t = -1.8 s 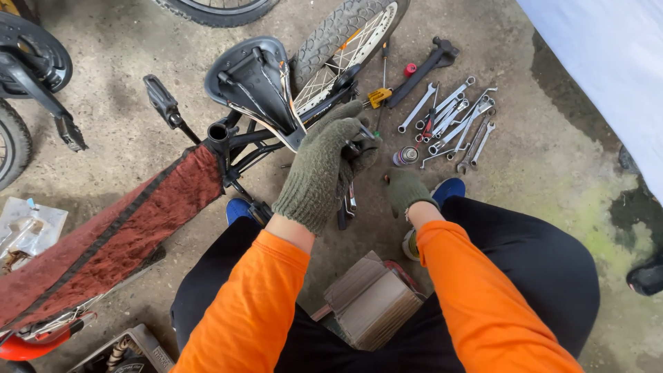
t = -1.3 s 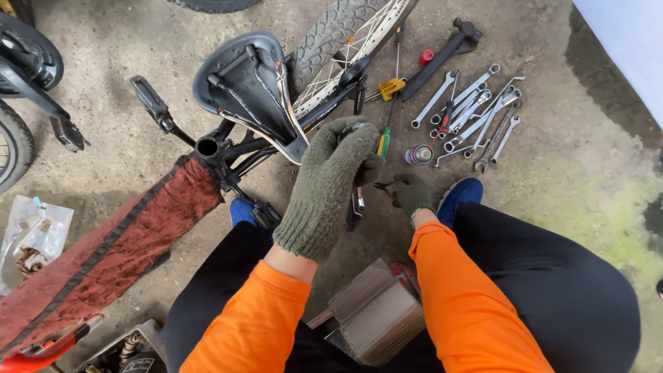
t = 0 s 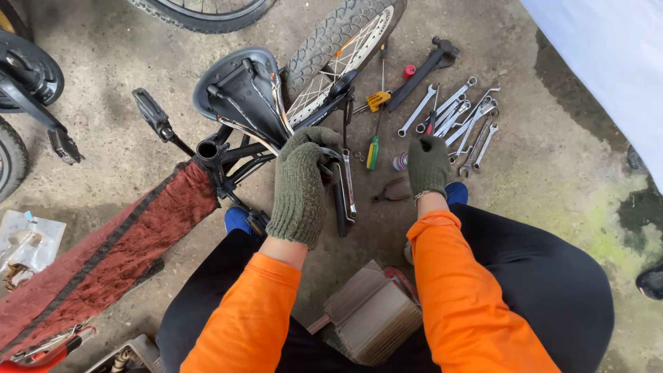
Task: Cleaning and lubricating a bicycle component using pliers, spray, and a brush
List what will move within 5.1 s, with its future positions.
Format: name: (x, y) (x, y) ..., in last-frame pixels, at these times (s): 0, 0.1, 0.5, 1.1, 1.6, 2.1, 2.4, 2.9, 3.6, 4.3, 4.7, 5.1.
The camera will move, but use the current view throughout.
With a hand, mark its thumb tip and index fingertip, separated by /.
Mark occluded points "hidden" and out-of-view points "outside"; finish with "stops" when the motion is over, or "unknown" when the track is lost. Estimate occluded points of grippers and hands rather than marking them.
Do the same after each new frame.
blue spray can with red straw: (401, 163) (401, 163) (401, 163) (401, 163) (401, 163) (401, 163) (401, 163) (401, 163) (419, 157) (448, 84) (540, 112) (474, 152)
old white and green toothbrush: hidden hidden hidden hidden hidden hidden (375, 137) (397, 111) (390, 103) (370, 127) (367, 132) (367, 138)
black and silver metal seat clamp: (329, 161) (331, 160) (336, 130) (288, 158) (313, 181) (328, 151) (359, 152) (379, 140) (373, 133) (350, 117) (346, 123) (344, 129)
left hand: (329, 153)/(337, 132) (326, 149)/(337, 133) (303, 126)/(317, 129) (272, 121)/(293, 141) (317, 152)/(321, 145) (341, 158)/(325, 144) (369, 158)/(369, 135) (393, 132)/(394, 110) (395, 135)/(387, 75) (377, 117)/(361, 60) (381, 108)/(349, 61) (372, 127)/(353, 68)
right hand: (412, 142)/(419, 139) (414, 154)/(425, 153) (350, 167)/(351, 159) (324, 192)/(325, 184) (317, 185)/(322, 180) (345, 158)/(350, 161) (380, 125)/(386, 114) (455, 100)/(456, 101) (408, 163)/(427, 156) (441, 102)/(457, 43) (554, 79)/(577, 13) (432, 164)/(479, 92)

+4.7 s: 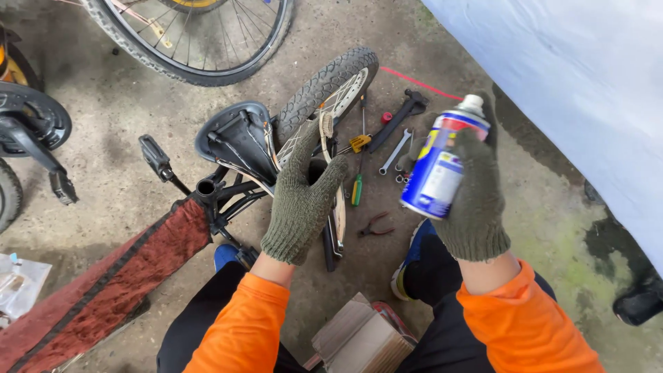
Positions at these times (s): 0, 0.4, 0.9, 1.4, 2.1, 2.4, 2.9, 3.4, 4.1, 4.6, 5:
blue spray can with red straw: (444, 161) (407, 189) (406, 190) (411, 187) (406, 189) (405, 188) (402, 190) (398, 192) (400, 191) (397, 189) (395, 193)
old white and green toothbrush: (335, 176) (334, 181) (336, 182) (338, 182) (340, 184) (341, 186) stops
black and silver metal seat clamp: (317, 169) (315, 173) (320, 175) (321, 175) (324, 177) (325, 178) (325, 178) (327, 180) stops
left hand: (343, 158)/(319, 122) (337, 172)/(322, 128) (340, 175)/(321, 132) (343, 175)/(330, 137) (346, 176)/(332, 137) (347, 179)/(335, 141) (346, 176)/(334, 138) (351, 176)/(340, 141) (353, 183)/(341, 142) stops
right hand: (459, 137)/(477, 93) (386, 202)/(413, 146) (384, 203)/(406, 152) (388, 201)/(408, 148) (385, 206)/(401, 153) (375, 202)/(399, 149) (379, 202)/(392, 156) (375, 203)/(388, 161) (375, 200)/(389, 159) (374, 201)/(386, 157) (373, 202)/(384, 162)

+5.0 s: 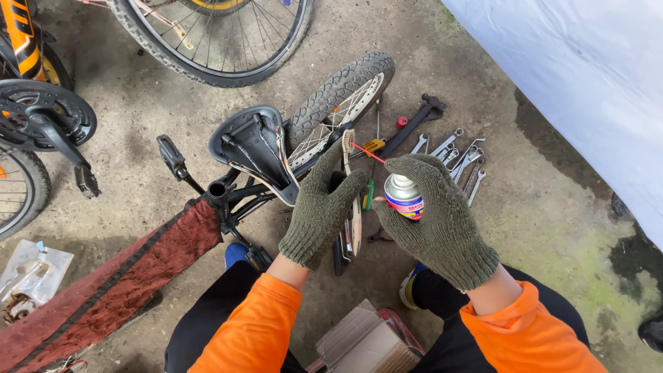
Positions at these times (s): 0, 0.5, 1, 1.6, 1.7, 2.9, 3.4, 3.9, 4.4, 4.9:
blue spray can with red straw: (403, 196) (405, 196) (409, 193) (412, 191) (413, 190) (412, 196) (409, 197) (425, 176) (402, 195) (394, 205)
left hand: (359, 183)/(348, 141) (360, 182)/(348, 141) (360, 183)/(348, 141) (363, 173)/(350, 141) (364, 174)/(351, 143) (368, 176)/(356, 147) (367, 176)/(353, 147) (354, 173)/(339, 145) (362, 167)/(350, 147) (357, 165)/(349, 154)
right hand: (380, 204)/(393, 164) (383, 202)/(396, 163) (386, 200)/(400, 158) (386, 199)/(401, 161) (387, 199)/(402, 159) (387, 201)/(404, 165) (384, 200)/(402, 165) (420, 161)/(447, 126) (389, 199)/(414, 167) (392, 213)/(405, 190)

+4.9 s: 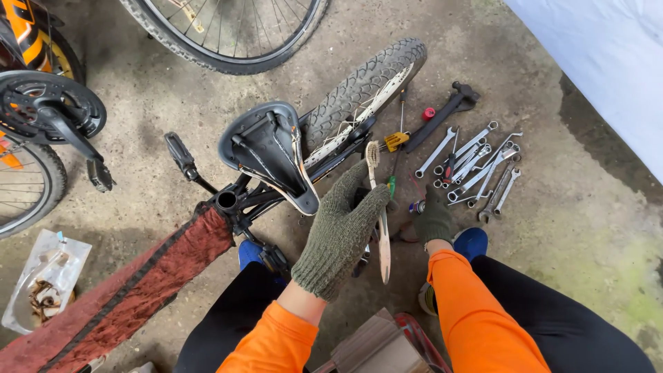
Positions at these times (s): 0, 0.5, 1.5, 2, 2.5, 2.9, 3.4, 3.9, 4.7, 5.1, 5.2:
old white and green toothbrush: (380, 210) (385, 211) (382, 197) (425, 142) (361, 187) (352, 194) (353, 189) (348, 198) (349, 200) (357, 199) (358, 199)
black and silver metal seat clamp: (359, 197) (365, 194) (358, 215) (395, 192) (344, 158) (343, 155) (342, 147) (313, 142) (317, 144) (331, 143) (339, 152)
left hand: (388, 189)/(377, 169) (388, 190)/(383, 166) (347, 197)/(353, 148) (398, 212)/(397, 168) (323, 173)/(327, 143) (326, 170)/(328, 143) (326, 165)/(326, 142) (290, 156)/(300, 128) (300, 156)/(308, 126) (318, 162)/(319, 129) (323, 164)/(326, 129)
right hand: (413, 213)/(429, 188) (421, 167)/(437, 152) (375, 247)/(379, 209) (412, 197)/(420, 170) (378, 242)/(370, 204) (350, 235)/(362, 219) (360, 237)/(358, 210) (371, 247)/(363, 224) (378, 248)/(360, 227) (384, 242)/(367, 225) (386, 244)/(376, 222)

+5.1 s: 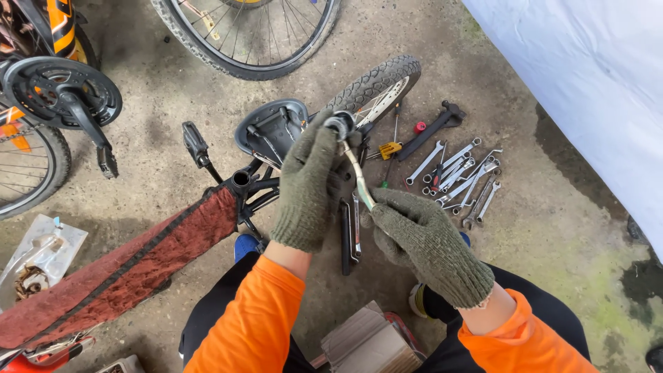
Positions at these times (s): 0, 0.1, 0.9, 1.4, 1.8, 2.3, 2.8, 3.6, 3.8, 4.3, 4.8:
old white and green toothbrush: (357, 172) (358, 173) (365, 166) (379, 152) (380, 149) (374, 154) (372, 158) (373, 157) (379, 152) (381, 153) (376, 158)
black and silver metal seat clamp: (339, 125) (345, 131) (316, 124) (351, 142) (353, 142) (339, 131) (335, 132) (342, 140) (348, 144) (347, 144) (340, 150)
left hand: (328, 138)/(329, 116) (333, 137)/(335, 114) (301, 129)/(304, 116) (338, 153)/(331, 134) (347, 157)/(348, 123) (334, 149)/(330, 115) (330, 152)/(323, 120) (343, 159)/(331, 125) (346, 163)/(337, 127) (361, 173)/(340, 126) (357, 167)/(335, 134)
right hand: (378, 206)/(364, 195) (380, 208)/(371, 194) (382, 211)/(380, 186) (391, 200)/(395, 162) (393, 201)/(391, 167) (385, 203)/(384, 171) (379, 209)/(380, 177) (382, 208)/(380, 176) (387, 203)/(386, 177) stops

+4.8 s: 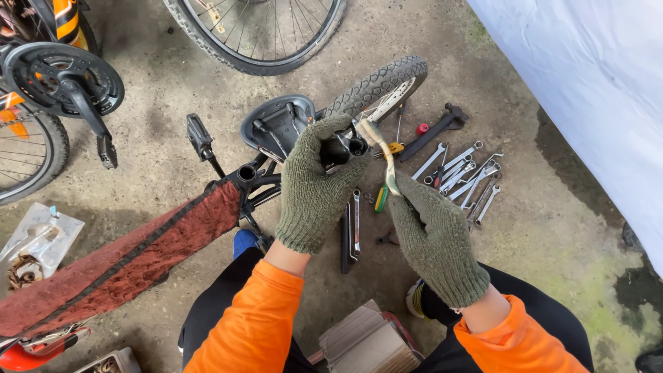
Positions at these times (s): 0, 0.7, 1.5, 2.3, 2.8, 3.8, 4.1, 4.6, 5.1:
old white and green toothbrush: (386, 154) (373, 168) (376, 174) (403, 147) (434, 135) (385, 157) (382, 175) (367, 179) (357, 178)
black and silver metal seat clamp: (351, 144) (342, 145) (343, 146) (377, 156) (406, 175) (352, 135) (376, 145) (362, 142) (349, 140)
left hand: (368, 163)/(347, 128) (353, 164)/(343, 112) (355, 159)/(346, 113) (382, 183)/(373, 118) (407, 203)/(410, 143) (348, 147)/(356, 116) (372, 160)/(380, 132) (365, 147)/(363, 119) (343, 146)/(344, 121)
right hand: (395, 202)/(395, 175) (387, 219)/(375, 194) (395, 243)/(389, 221) (410, 201)/(410, 169) (412, 194)/(411, 174) (396, 203)/(390, 174) (383, 212)/(382, 188) (368, 217)/(372, 188) (356, 221)/(359, 189)

